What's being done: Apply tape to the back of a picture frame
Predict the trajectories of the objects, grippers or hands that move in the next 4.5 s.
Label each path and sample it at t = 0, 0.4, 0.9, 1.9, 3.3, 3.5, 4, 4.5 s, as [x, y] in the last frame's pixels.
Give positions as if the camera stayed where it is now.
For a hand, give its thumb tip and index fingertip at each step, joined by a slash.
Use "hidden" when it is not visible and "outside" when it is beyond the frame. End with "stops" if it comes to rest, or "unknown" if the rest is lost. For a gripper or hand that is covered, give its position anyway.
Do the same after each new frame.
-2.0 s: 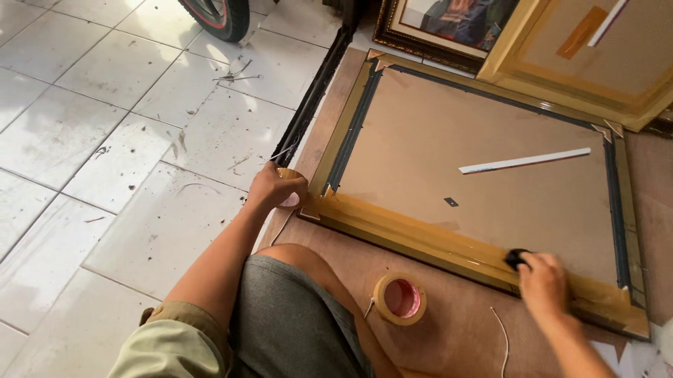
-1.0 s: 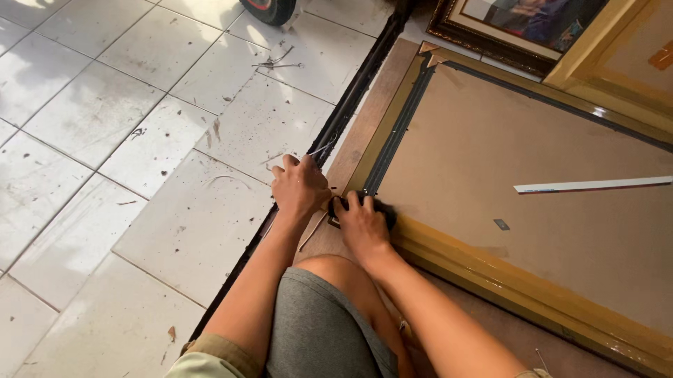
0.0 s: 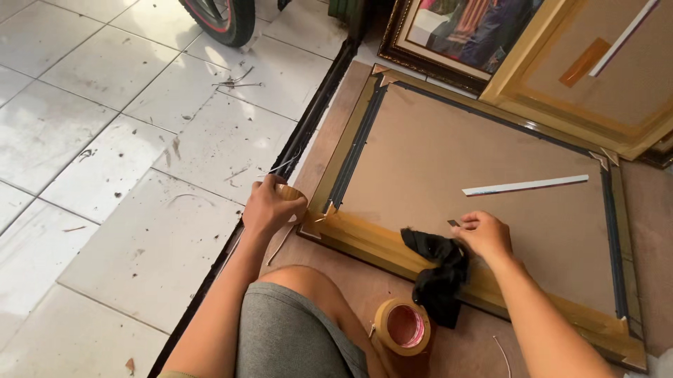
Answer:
brown packing tape roll: [289, 201] [285, 200] [284, 200] [282, 199] [415, 204] stops
light tan tape roll: [403, 327] [403, 327] [403, 327] [403, 327] [451, 344] [494, 367] outside outside
black cloth: [440, 275] [440, 275] [440, 275] [440, 275] [569, 249] [568, 277] [545, 272] [547, 238]
small cutter blade: [453, 223] [448, 219] [359, 204] [320, 187] hidden hidden hidden hidden
left hand: [310, 202]/[285, 187] [303, 202]/[280, 188] [300, 203]/[277, 190] [294, 205]/[271, 189] [390, 360]/[406, 334] [425, 358]/[430, 337] outside/[463, 365] [483, 341]/[469, 323]
right hand: [457, 229]/[467, 220] [450, 227]/[456, 218] [370, 206]/[365, 200] [321, 191]/[326, 195] [586, 301]/[567, 277] [514, 334]/[511, 316] [515, 328]/[512, 316] [556, 254]/[557, 251]

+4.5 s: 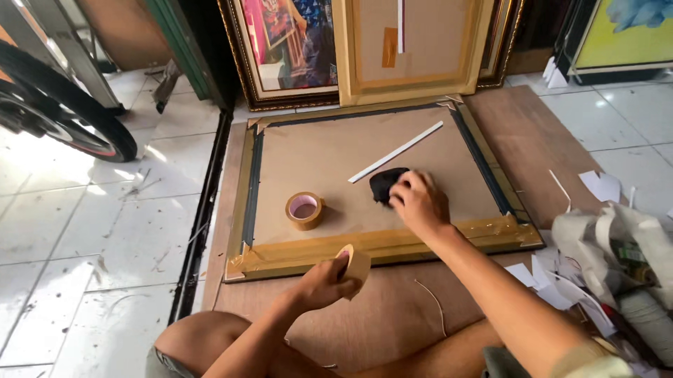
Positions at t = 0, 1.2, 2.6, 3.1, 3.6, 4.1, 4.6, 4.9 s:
light tan tape roll: [352, 269] [362, 271] [203, 278] stops
black cloth: [388, 185] [400, 194] stops
small cutter blade: hidden hidden hidden [537, 235] [538, 233] [537, 233] [538, 233] [505, 228]
left hand: [355, 283]/[345, 276] [361, 291]/[355, 280] [218, 315]/[229, 259] [221, 267]/[199, 274] stops
right hand: [394, 193]/[391, 190] [415, 213]/[435, 179] [546, 236]/[575, 226] [537, 236]/[541, 238] [536, 235]/[541, 239] [536, 235]/[539, 238] [536, 235]/[540, 235] [535, 227]/[540, 235]

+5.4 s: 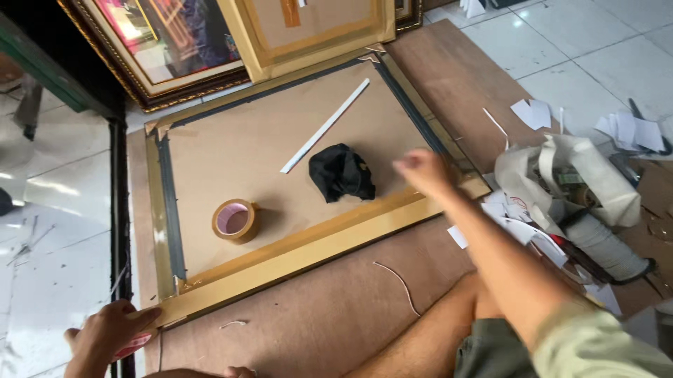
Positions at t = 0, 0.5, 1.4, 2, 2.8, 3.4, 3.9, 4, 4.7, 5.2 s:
black cloth: [341, 173] [382, 143] [483, 197] [482, 199] [340, 243] [435, 200] [473, 183] [474, 184] [454, 192] [228, 282]
small cutter blade: [400, 185] [342, 191] stops
right hand: [399, 165]/[408, 158] [384, 132]/[371, 129] [492, 178]/[498, 172] [487, 179]/[491, 171] [330, 261]/[332, 252] [428, 228]/[418, 208] [458, 222]/[464, 186] [468, 216]/[473, 184] [445, 228]/[452, 193] [248, 309]/[221, 286]

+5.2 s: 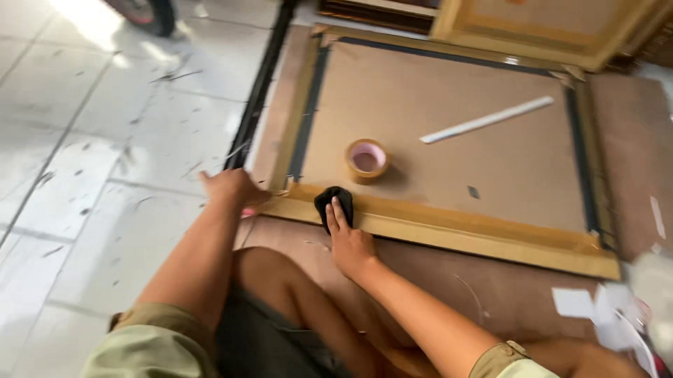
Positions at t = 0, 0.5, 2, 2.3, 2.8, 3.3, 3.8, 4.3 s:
light tan tape roll: [242, 207] [216, 196] [214, 187] [216, 187] [214, 191] stops
black cloth: [333, 208] [275, 194] [550, 246] [354, 212] [329, 219] [607, 266] [478, 286] [478, 286]
left hand: [270, 196]/[241, 187] [254, 192]/[251, 187] [255, 184]/[257, 188] [250, 182]/[254, 187] [259, 190]/[256, 188] [237, 207]/[253, 205] [244, 198]/[248, 201] [239, 193]/[248, 189]
right hand: [343, 242]/[328, 209] [284, 224]/[265, 200] [529, 276]/[549, 243] [361, 247]/[357, 211] [343, 249]/[326, 218] [589, 297]/[614, 265] [456, 268]/[489, 289] [466, 192]/[463, 190]

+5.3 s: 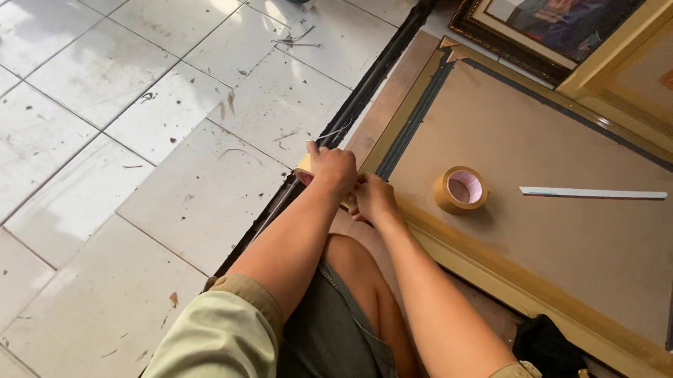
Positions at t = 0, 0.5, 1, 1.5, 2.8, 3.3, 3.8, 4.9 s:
gold picture frame with brown backing: [536, 204] [536, 204] [536, 204] [536, 204] [536, 204] [536, 204] [536, 204] [644, 207]
brown packing tape roll: [461, 189] [461, 189] [461, 189] [461, 189] [461, 189] [494, 274] [496, 350] hidden
light tan tape roll: [307, 170] [305, 171] [305, 171] [302, 174] [459, 347] [459, 347] [459, 347] hidden
left hand: [345, 167]/[345, 172] [343, 163]/[342, 167] [343, 163]/[342, 169] [337, 167]/[338, 171] [494, 294]/[497, 283] [492, 271]/[515, 261] [472, 230]/[474, 209] [457, 60]/[420, 113]
right hand: [349, 184]/[352, 182] [350, 193]/[351, 192] [353, 184]/[357, 186] [352, 238]/[355, 240] [515, 354]/[514, 357] [547, 315]/[541, 310] [625, 303]/[628, 297] outside

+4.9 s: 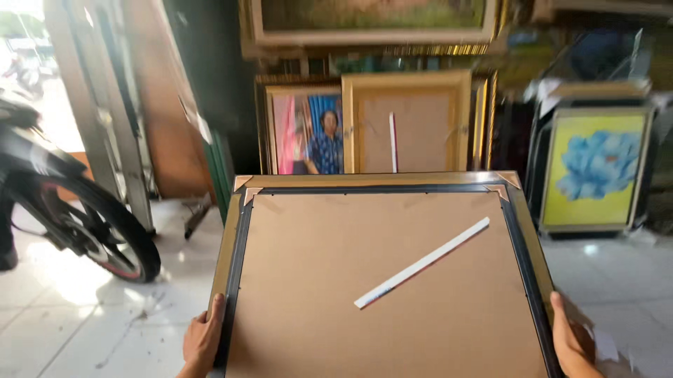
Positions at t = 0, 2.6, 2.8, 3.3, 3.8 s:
gold picture frame with brown backing: [379, 299] [622, 173] [619, 145] [412, 176] [364, 283]
left hand: [217, 293]/[223, 326] outside/[583, 344] [442, 306]/[460, 307] [243, 267]/[226, 272] [235, 291]/[217, 310]
right hand: [559, 289]/[557, 341] outside outside outside [547, 318]/[553, 361]

